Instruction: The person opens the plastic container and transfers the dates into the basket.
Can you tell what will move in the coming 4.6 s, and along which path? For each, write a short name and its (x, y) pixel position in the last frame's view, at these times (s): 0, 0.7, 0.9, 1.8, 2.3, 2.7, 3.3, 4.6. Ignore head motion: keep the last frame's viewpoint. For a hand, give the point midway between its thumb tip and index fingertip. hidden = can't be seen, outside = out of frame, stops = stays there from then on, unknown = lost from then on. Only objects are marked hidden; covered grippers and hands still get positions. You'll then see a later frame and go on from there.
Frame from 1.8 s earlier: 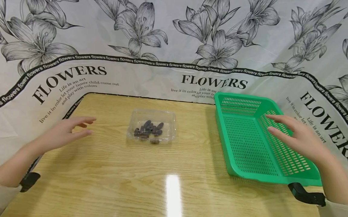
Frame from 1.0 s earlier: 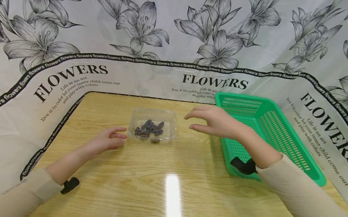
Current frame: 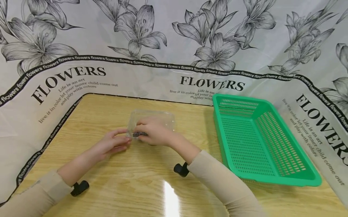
left hand: (135, 134) (134, 134) (134, 134) (136, 136) (135, 137) (134, 137) (134, 136) (163, 144)
right hand: (142, 135) (133, 137) (133, 137) (131, 137) (131, 133) (132, 133) (138, 134) (171, 138)

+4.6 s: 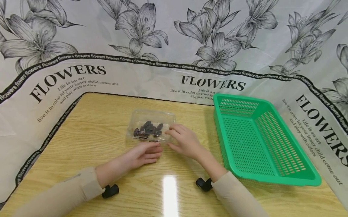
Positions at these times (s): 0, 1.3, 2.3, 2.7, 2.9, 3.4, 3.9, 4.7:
right hand: (172, 138) (174, 132) (172, 133) (172, 132) (174, 128) (176, 115) (179, 98) (180, 102)

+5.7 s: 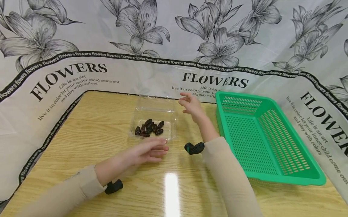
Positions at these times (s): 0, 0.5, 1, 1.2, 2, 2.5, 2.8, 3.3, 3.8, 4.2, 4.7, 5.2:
dark brown date: (161, 125) (161, 125) (161, 125) (161, 125) (158, 123) (155, 124) (154, 122) (153, 119) (153, 114) (155, 109) (167, 103) (185, 101)
left hand: (171, 142) (138, 114) (136, 119) stops
right hand: (185, 97) (182, 98) (170, 111) (166, 115) (166, 124) (161, 124) (160, 121) (158, 116) (158, 111) (160, 106) (173, 100) (191, 99)

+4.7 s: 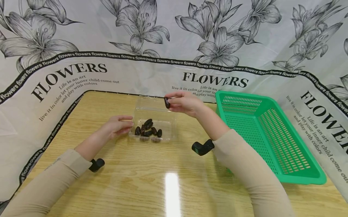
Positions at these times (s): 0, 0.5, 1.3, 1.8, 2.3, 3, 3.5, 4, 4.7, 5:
dark brown date: (167, 102) (185, 101) (226, 105) (231, 118) (228, 127) (230, 131) stops
right hand: (173, 100) (191, 98) (230, 103) (234, 115) (231, 123) (233, 127) (234, 113) (223, 103) (190, 109) (179, 115)

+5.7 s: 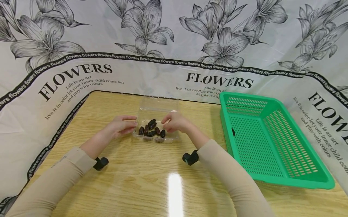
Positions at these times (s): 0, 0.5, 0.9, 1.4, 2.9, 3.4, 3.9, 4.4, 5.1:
dark brown date: (163, 133) (162, 134) (162, 133) (161, 131) (167, 115) (181, 110) (200, 108) (218, 111) (232, 118)
right hand: (168, 126) (165, 133) (165, 133) (165, 131) (172, 113) (185, 108) (204, 105) (222, 108) (236, 115)

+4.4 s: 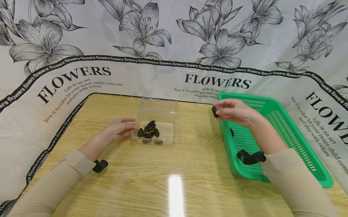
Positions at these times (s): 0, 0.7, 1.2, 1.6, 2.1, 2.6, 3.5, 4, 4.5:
dark brown date: (215, 112) (230, 118) (237, 124) (240, 131) (241, 135) (238, 137) (238, 137) (238, 137) hidden
right hand: (220, 109) (234, 115) (242, 121) (243, 129) (244, 132) (245, 125) (224, 103) (202, 106) (185, 115)

